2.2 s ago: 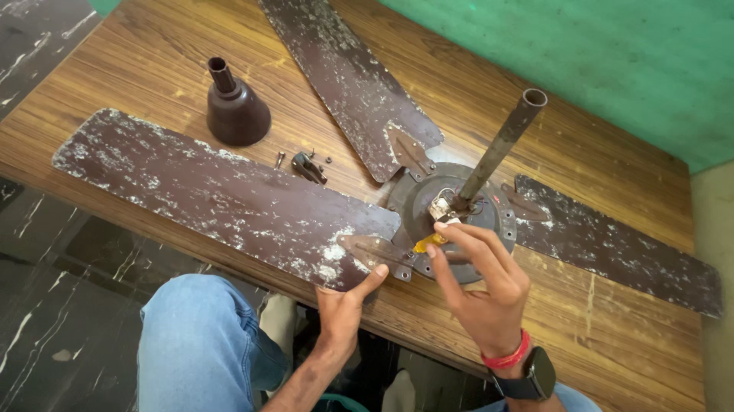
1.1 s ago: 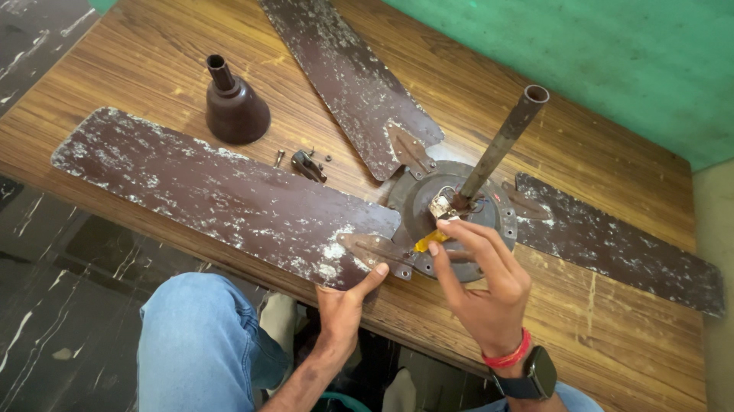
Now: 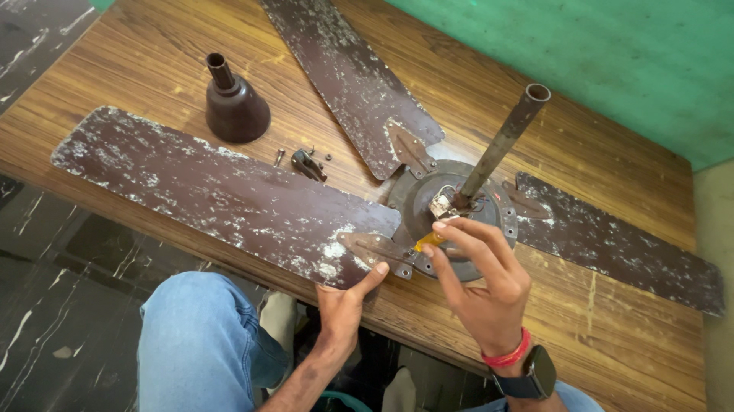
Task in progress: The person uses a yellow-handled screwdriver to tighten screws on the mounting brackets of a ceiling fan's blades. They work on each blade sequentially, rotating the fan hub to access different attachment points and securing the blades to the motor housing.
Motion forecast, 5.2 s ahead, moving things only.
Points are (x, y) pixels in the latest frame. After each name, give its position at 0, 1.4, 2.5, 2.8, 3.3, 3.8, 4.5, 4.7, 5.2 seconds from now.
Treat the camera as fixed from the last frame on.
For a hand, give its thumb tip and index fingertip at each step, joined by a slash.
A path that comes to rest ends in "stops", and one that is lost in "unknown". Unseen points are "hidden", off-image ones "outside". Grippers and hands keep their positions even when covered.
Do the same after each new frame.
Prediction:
yellow-handled screwdriver: (429, 240) (428, 239) (428, 240) (430, 239) (440, 238) (447, 251) (457, 249) (469, 247) (494, 254)
small metal screw: (408, 254) (408, 254) (408, 253) (409, 254) (410, 253) (410, 253) (426, 228) (438, 223) (463, 227)
left hand: (385, 268)/(371, 250) (385, 268)/(371, 251) (386, 269)/(372, 250) (386, 269)/(371, 251) (385, 268)/(371, 251) (386, 268)/(373, 251) (385, 267)/(369, 249) (383, 267)/(366, 249) (369, 279)/(355, 263)
right hand: (432, 247)/(440, 225) (436, 244)/(442, 218) (434, 246)/(441, 220) (439, 243)/(444, 218) (451, 239)/(456, 216) (447, 245)/(426, 243) (428, 232)/(429, 222) (442, 228)/(445, 219) (471, 235)/(473, 227)

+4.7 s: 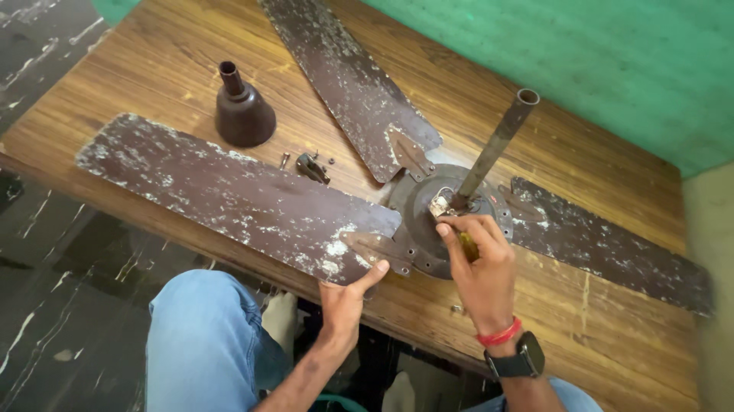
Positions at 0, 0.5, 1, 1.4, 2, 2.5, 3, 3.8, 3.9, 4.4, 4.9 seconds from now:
yellow-handled screwdriver: (468, 245) (491, 252) (549, 277) (556, 316) (539, 321) (539, 329) (537, 334) (532, 355) (532, 352) hidden hidden
worn brown fan blade: (242, 199) (240, 208) (223, 209) (233, 205) (243, 203) stops
small metal screw: (438, 222) (462, 227) (522, 250) (527, 301) (508, 309) (512, 320) (516, 321) (533, 336) (533, 334) (528, 326) (528, 326)
left hand: (384, 266)/(369, 248) (371, 276)/(357, 261) (359, 296)/(333, 275) (367, 298)/(323, 285) (358, 298)/(341, 298) (363, 299)/(349, 301) (363, 300)/(351, 301) (375, 314)/(390, 287) (373, 313)/(382, 288) (375, 321)/(390, 294) (373, 323)/(387, 296)
right hand: (442, 226)/(445, 218) (469, 234)/(471, 226) (526, 258)/(526, 248) (527, 306)/(528, 298) (519, 317)/(516, 307) (519, 322)/(521, 311) (518, 327)/(522, 311) (528, 344)/(529, 331) (528, 344)/(530, 329) (528, 337)/(532, 324) (525, 343)/(532, 324)

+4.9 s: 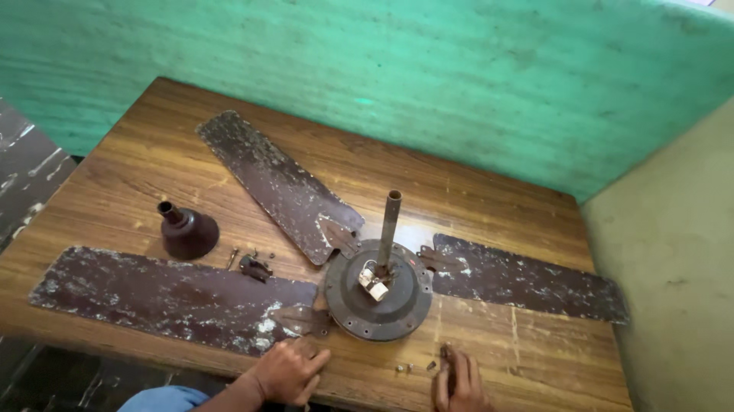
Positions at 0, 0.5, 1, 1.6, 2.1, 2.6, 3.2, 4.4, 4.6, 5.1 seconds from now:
yellow-handled screwdriver: hidden hidden hidden hidden hidden hidden hidden hidden (481, 346) (468, 359)
small metal screw: (444, 350) (449, 352) (448, 339) (438, 337) (440, 324) stops
small metal screw: (431, 366) (431, 366) (431, 366) (435, 347) (438, 333) stops
small screw with washer: (404, 367) (404, 367) (404, 367) (404, 367) (404, 367) (404, 367) (407, 365) (449, 340) (449, 340) (445, 345)
left hand: (317, 379)/(326, 352) (328, 336)/(325, 325) (410, 313)/(375, 244) (413, 313)/(378, 248) stops
right hand: (448, 366)/(450, 348) (447, 365)/(453, 344) (444, 359)/(452, 335) (435, 346)/(442, 332) (440, 338)/(446, 319) (422, 371)/(429, 351) (409, 372)/(412, 359) (471, 327)/(470, 325) (467, 330)/(470, 328) (446, 349)/(449, 340)

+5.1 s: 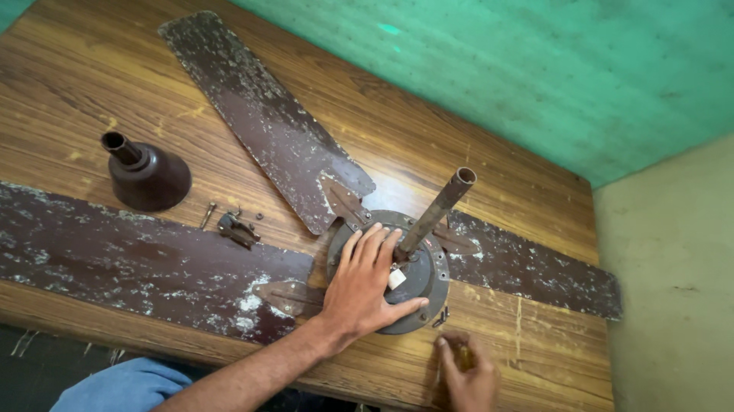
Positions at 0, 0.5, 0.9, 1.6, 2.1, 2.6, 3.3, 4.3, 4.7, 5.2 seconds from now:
yellow-handled screwdriver: (466, 356) (470, 342) (477, 347) (470, 247) (469, 247) (437, 235) (422, 213) (415, 215) (411, 214) (405, 214)
fan motor housing with downrod: (388, 271) (388, 270) (388, 271) (390, 269) (391, 277) stops
worn brown fan blade: (265, 122) (265, 122) (265, 122) (273, 120) (323, 118) (323, 123) (317, 116) (320, 120) stops
small screw with washer: (442, 336) (450, 322) (450, 321) hidden hidden hidden hidden hidden hidden hidden
left hand: (424, 307)/(395, 230) (424, 305)/(395, 231) (425, 305)/(395, 229) (412, 283)/(402, 235) (404, 294)/(404, 251) (432, 333)/(413, 249) stops
right hand: (443, 343)/(447, 333) (454, 330)/(455, 320) (458, 335)/(467, 317) (470, 240)/(471, 218) (476, 237)/(479, 215) (466, 228)/(480, 217) (425, 218)/(442, 191) (421, 221)/(431, 201) (419, 221)/(425, 198) (412, 220)/(415, 195)

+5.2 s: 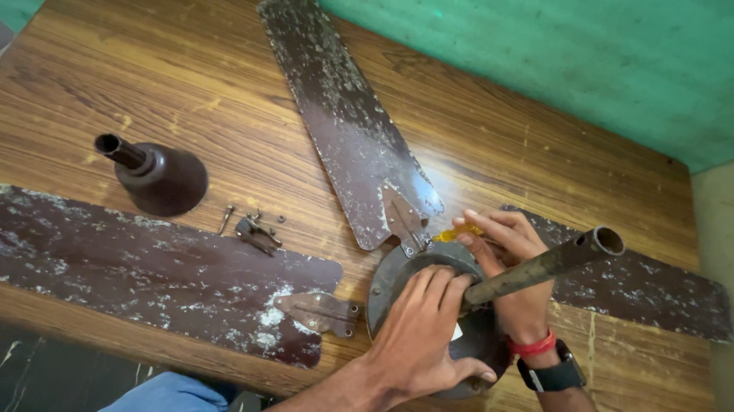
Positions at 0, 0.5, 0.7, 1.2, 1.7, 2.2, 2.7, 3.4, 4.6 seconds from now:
left hand: (491, 380)/(466, 276) (492, 379)/(465, 276) (492, 380)/(466, 278) (493, 379)/(467, 279) (493, 381)/(466, 277) (493, 378)/(466, 278) (492, 378)/(465, 279) (492, 379)/(465, 278) (482, 338)/(438, 272)

